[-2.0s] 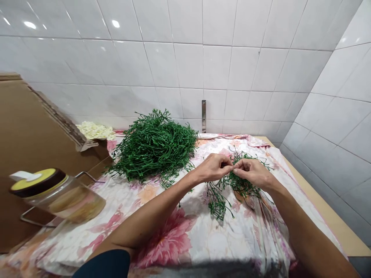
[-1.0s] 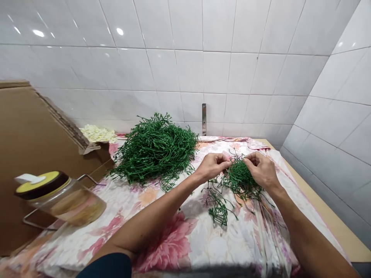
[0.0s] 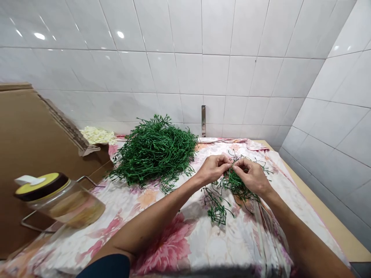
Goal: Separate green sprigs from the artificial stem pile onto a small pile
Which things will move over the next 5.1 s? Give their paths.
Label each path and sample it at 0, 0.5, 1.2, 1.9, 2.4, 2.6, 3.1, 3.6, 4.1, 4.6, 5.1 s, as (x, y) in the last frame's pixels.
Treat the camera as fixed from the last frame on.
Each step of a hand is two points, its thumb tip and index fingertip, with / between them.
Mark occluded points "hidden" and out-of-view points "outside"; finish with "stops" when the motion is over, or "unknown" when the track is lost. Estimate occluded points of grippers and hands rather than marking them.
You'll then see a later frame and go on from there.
bunch of long green artificial stems: (216, 198) (216, 201) (216, 201) (211, 195) (218, 201) (217, 200) (216, 201) (216, 200) (217, 202) (218, 202) (220, 205)
left hand: (233, 165)/(231, 168) (231, 168)/(233, 169) (226, 171)/(230, 171) (222, 161)/(222, 165) (227, 169)/(229, 165) (229, 169)/(231, 167) (231, 167)/(232, 167) (230, 172)/(231, 174) (230, 171)/(232, 174) (230, 171)/(230, 173) (226, 177)/(231, 174)
right hand: (233, 166)/(234, 168) (235, 168)/(235, 169) (234, 170)/(236, 173) (238, 162)/(240, 165) (250, 154)/(251, 154) (250, 155)/(249, 152) (233, 169)/(231, 168) (235, 170)/(235, 172) (238, 169)/(237, 172) (235, 173)/(237, 175) (234, 172)/(234, 174)

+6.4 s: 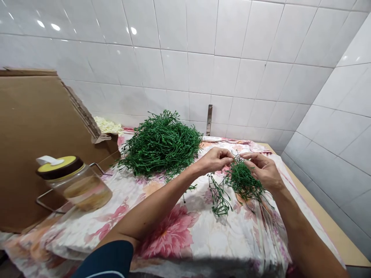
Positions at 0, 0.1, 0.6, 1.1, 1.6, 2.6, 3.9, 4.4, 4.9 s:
right hand: (246, 161)/(243, 159) (243, 165)/(240, 161) (239, 164)/(239, 163) (240, 162)/(239, 162) (240, 162)/(241, 162) (240, 166)/(240, 166) (238, 165)/(236, 167) (238, 163)/(238, 167) (238, 165)/(237, 170)

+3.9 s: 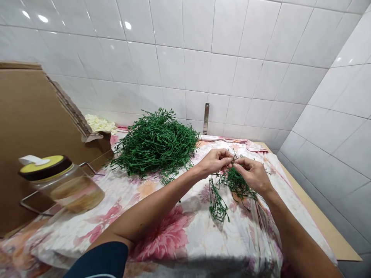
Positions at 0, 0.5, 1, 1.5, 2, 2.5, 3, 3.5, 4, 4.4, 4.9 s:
left hand: (235, 161)/(233, 161) (232, 162)/(231, 164) (231, 162)/(233, 163) (232, 161)/(235, 162) (231, 162)/(237, 163) (231, 165)/(234, 165) (229, 168)/(231, 169) (227, 168)/(229, 169) (230, 168)/(233, 168) (229, 166)/(231, 166) (234, 166)/(231, 170)
right hand: (234, 165)/(232, 166) (234, 163)/(235, 166) (234, 164)/(234, 170) (235, 163)/(235, 168) (234, 164)/(234, 169) (232, 164)/(235, 171) (232, 167)/(234, 171) (232, 168)/(232, 169) (233, 168)/(230, 166) (233, 165)/(235, 168) (237, 165)/(240, 168)

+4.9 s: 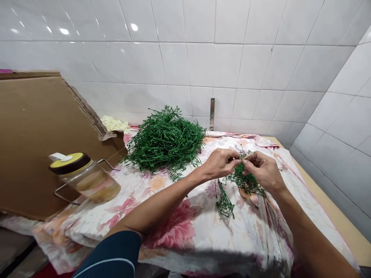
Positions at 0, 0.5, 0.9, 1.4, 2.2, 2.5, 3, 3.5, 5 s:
left hand: (241, 161)/(237, 166) (242, 160)/(240, 163) (241, 155)/(234, 162) (240, 156)/(235, 159) (241, 153)/(236, 160) (241, 153)/(237, 160) (240, 153)/(237, 159) (243, 160)/(242, 161) (236, 167)/(236, 156)
right hand: (243, 161)/(246, 163) (248, 158)/(253, 159) (248, 156)/(248, 151) (241, 157)/(239, 160) (242, 158)/(243, 163) (239, 160)/(238, 159) (238, 159)/(238, 163) (248, 158)/(248, 162) (238, 161)/(236, 164)

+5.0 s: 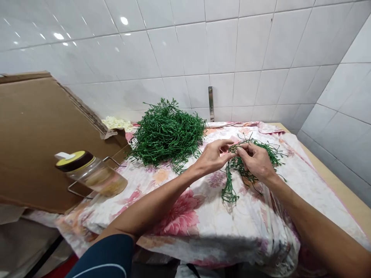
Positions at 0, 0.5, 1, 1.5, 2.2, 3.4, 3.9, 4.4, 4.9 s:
bunch of long green artificial stems: (228, 178) (219, 178) (213, 187) (209, 190) (208, 190) (208, 192) (208, 191) (209, 193) (210, 190)
left hand: (236, 154)/(236, 144) (222, 160)/(225, 157) (228, 159)/(223, 162) (226, 167)/(225, 162) (226, 164)/(226, 165) (228, 160)/(224, 165) (228, 160)/(223, 165) (227, 158)/(224, 162) (226, 155)/(224, 159)
right hand: (237, 149)/(236, 152) (231, 154)/(236, 160) (231, 155)/(236, 161) (229, 159)/(236, 164) (229, 161)/(232, 161) (228, 161)/(228, 162) (229, 160)/(230, 164) (231, 158)/(232, 163) (255, 141)/(254, 141)

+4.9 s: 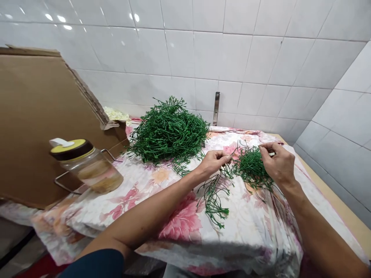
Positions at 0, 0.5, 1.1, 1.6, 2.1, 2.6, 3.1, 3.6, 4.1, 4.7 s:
small pile of short green sprigs: (254, 166) (254, 166) (254, 166) (249, 160) (243, 151) (249, 152) stops
left hand: (233, 158)/(230, 163) (231, 158)/(225, 162) (229, 155)/(224, 160) (229, 154)/(224, 158) (228, 153)/(224, 158) (228, 151)/(223, 156) (230, 159)/(225, 164) (233, 163)/(228, 166) (233, 163)/(228, 166) (236, 165)/(232, 167)
right hand: (262, 148)/(261, 148) (263, 147)/(260, 146) (255, 162)/(259, 152) (256, 162)/(254, 151) (247, 150)/(247, 140) (272, 179)/(276, 180) (266, 161)/(265, 163) (241, 168)/(237, 166) (241, 172)/(235, 173) (238, 165)/(235, 164)

